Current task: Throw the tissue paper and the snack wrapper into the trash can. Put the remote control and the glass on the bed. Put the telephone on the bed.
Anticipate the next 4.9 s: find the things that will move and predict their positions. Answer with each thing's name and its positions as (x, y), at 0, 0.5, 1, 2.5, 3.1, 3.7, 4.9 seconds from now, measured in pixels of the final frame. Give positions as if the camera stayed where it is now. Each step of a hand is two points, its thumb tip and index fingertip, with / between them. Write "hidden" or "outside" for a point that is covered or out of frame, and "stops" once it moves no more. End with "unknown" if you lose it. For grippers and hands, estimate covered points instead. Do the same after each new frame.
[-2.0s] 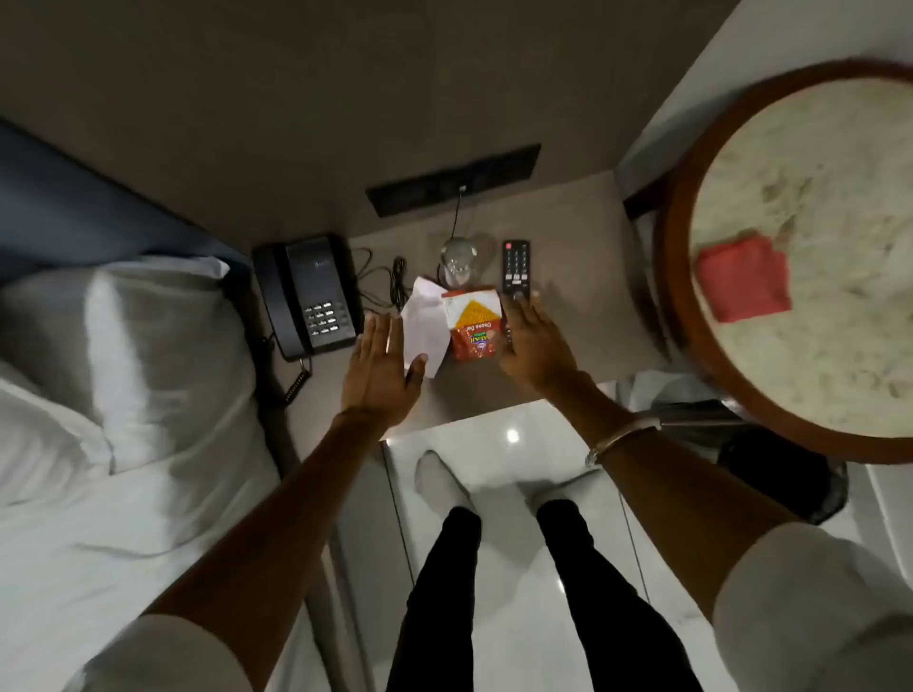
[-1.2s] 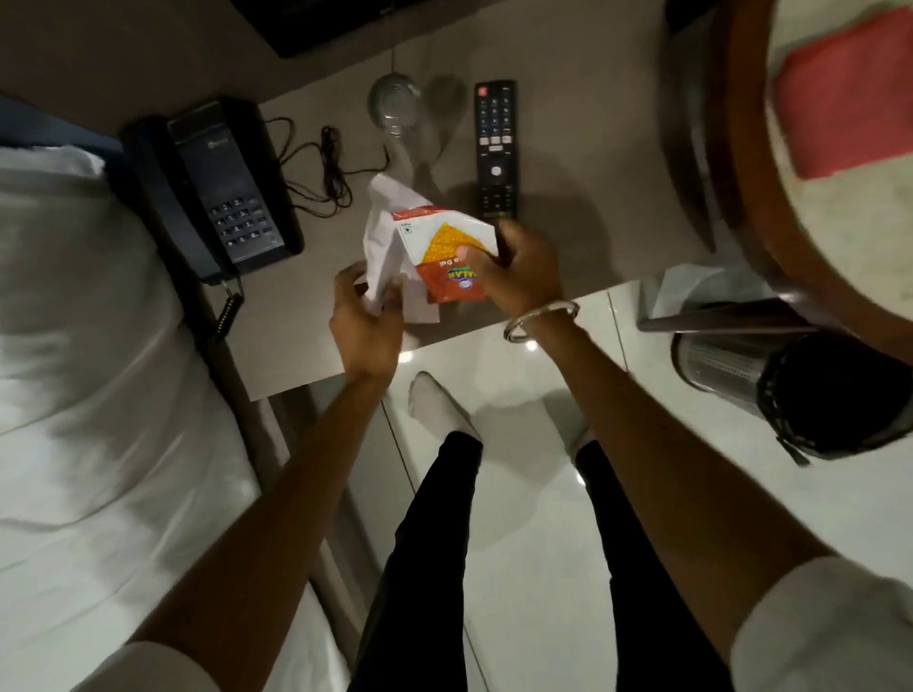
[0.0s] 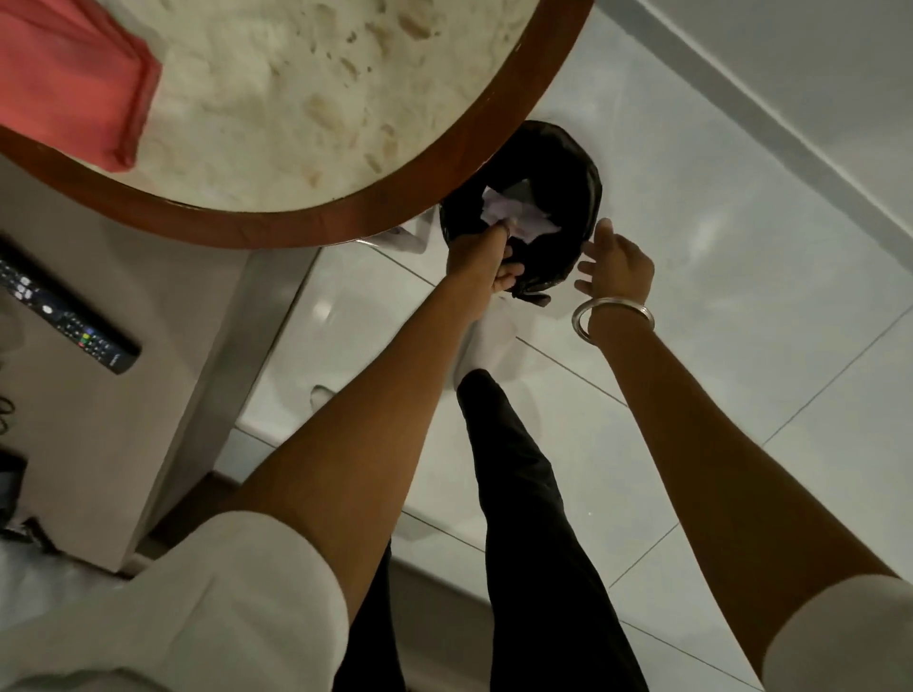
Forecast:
white tissue paper: (519, 214) (454, 239) hidden hidden hidden hidden hidden
black remote control: (46, 300) (46, 300) (46, 300) outside outside stops
left hand: (507, 225)/(508, 240) (278, 322)/(266, 316) outside outside outside outside outside
right hand: (603, 227)/(589, 244) (342, 319)/(347, 308) (17, 356)/(3, 290) outside outside outside outside

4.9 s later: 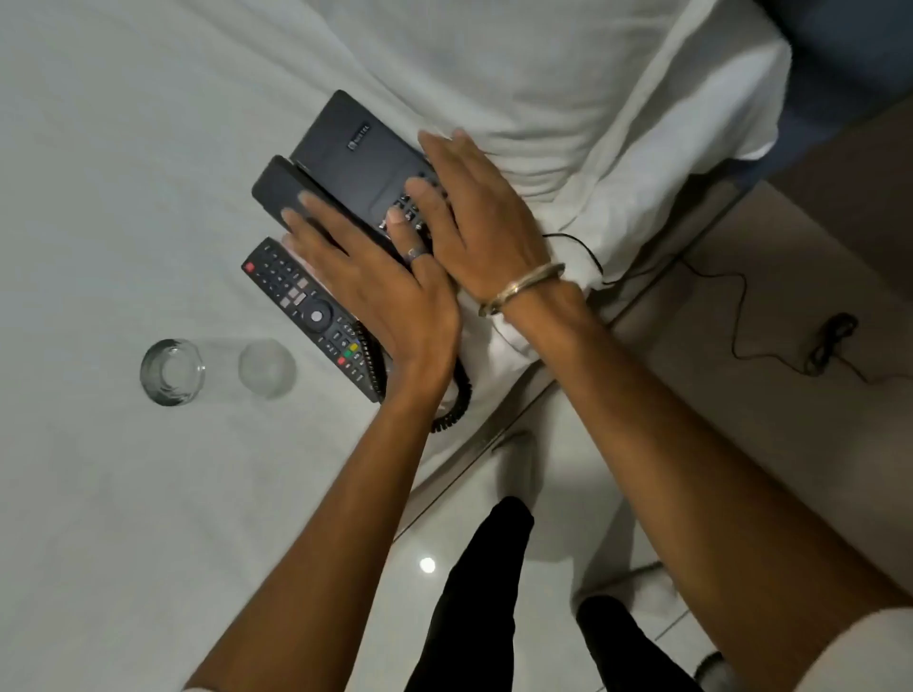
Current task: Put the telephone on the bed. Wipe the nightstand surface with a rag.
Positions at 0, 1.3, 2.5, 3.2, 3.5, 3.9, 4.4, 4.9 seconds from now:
red rag: hidden outside outside outside (868, 485) outside (809, 482) (859, 315)
left hand: (398, 219)/(319, 206) outside outside (871, 462)/(892, 417) (805, 430)/(813, 381) (800, 423)/(813, 378) (754, 422)/(762, 378) (684, 367)/(691, 318)
right hand: (437, 185)/(442, 161) outside outside (865, 568)/(908, 543) (862, 502)/(890, 463) outside (811, 498)/(842, 458) (832, 334)/(860, 301)

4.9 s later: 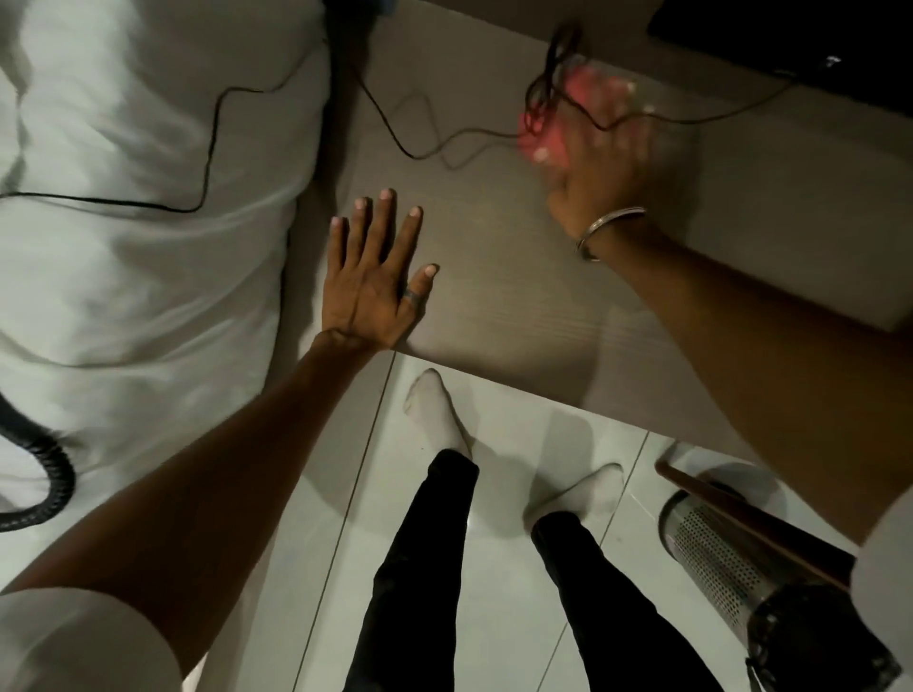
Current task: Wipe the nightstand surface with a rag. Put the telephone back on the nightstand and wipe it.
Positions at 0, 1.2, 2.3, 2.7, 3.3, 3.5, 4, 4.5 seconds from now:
black corded telephone: hidden hidden hidden outside outside (47, 211) (445, 113) (455, 88)
red rag: (571, 117) (559, 322) (750, 385) stops
left hand: (425, 269)/(406, 208) (469, 315)/(442, 259) (535, 299)/(479, 222) outside outside outside (398, 75)/(381, 37) (408, 68)/(369, 18)
right hand: (551, 154)/(571, 99) (545, 347)/(557, 290) (587, 330)/(626, 242) outside outside (256, 216)/(257, 182) (500, 167)/(484, 160) (500, 156)/(509, 147)

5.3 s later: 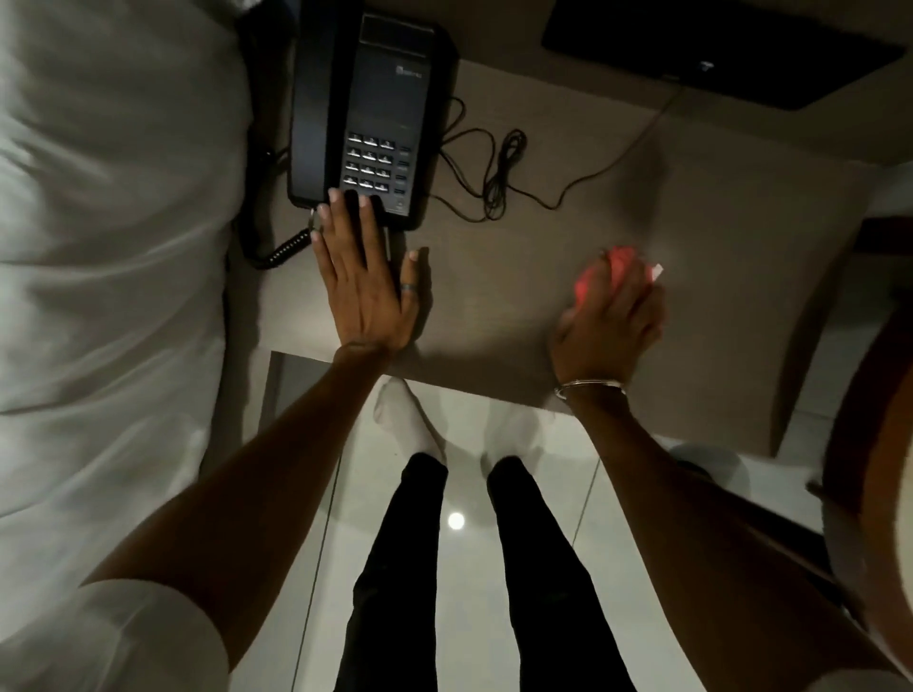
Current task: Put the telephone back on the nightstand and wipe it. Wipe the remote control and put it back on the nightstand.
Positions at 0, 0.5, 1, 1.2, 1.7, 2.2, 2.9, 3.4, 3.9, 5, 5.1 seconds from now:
black remote control: outside outside outside outside outside outside outside outside (373, 293) (727, 306) (742, 305)
red rag: (616, 285) (380, 95) (387, 55) (386, 52) (300, 135) (313, 36) (76, 327) (154, 371) (314, 294) (905, 339) outside
left hand: (402, 247)/(343, 200) (371, 222)/(300, 180) (371, 220)/(304, 179) (371, 217)/(305, 177) (380, 228)/(302, 189) (373, 220)/(291, 190) outside (10, 433)/outside (338, 303)/(392, 298) (735, 327)/(728, 316) (750, 328)/(740, 314)
right hand: (568, 312)/(597, 259) (348, 162)/(356, 69) (353, 103)/(371, 19) (351, 106)/(367, 20) (324, 199)/(269, 139) (306, 105)/(286, 19) (126, 354)/(92, 260) (175, 346)/(158, 267) (329, 315)/(289, 241) (906, 305)/(898, 286) outside

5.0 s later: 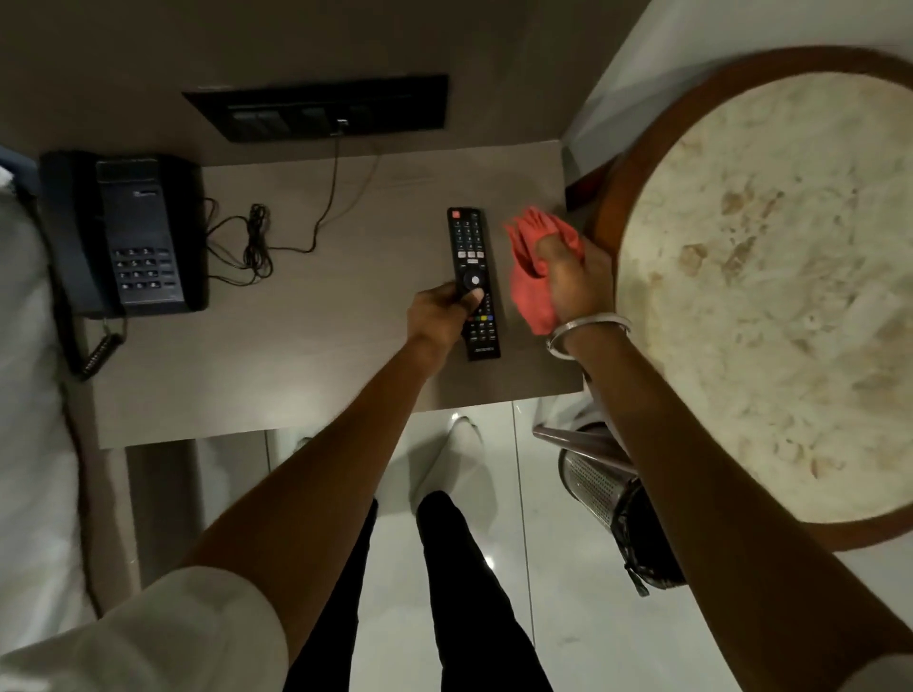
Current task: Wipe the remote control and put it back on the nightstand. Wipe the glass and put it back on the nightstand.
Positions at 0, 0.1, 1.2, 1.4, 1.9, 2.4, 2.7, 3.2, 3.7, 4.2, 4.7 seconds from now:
black remote control: (475, 282) (491, 277) stops
clear drinking glass: outside outside outside outside outside outside outside (167, 420) (299, 283) (331, 233) (334, 240)
red rag: (539, 267) (547, 262) (198, 336) outside outside outside outside (164, 410) (401, 363) (413, 291) (660, 307)
left hand: (480, 297)/(478, 290) (497, 294)/(492, 285) (36, 404)/outside outside outside outside outside (72, 360)/(169, 362) (301, 256)/(233, 225) (375, 252)/(285, 183) (500, 339)/(461, 263)
right hand: (530, 242)/(528, 229) (543, 232)/(539, 217) (138, 360)/(153, 305) outside outside outside outside (142, 384)/(146, 350) (415, 317)/(376, 326) (444, 242)/(404, 250) (608, 322)/(647, 266)

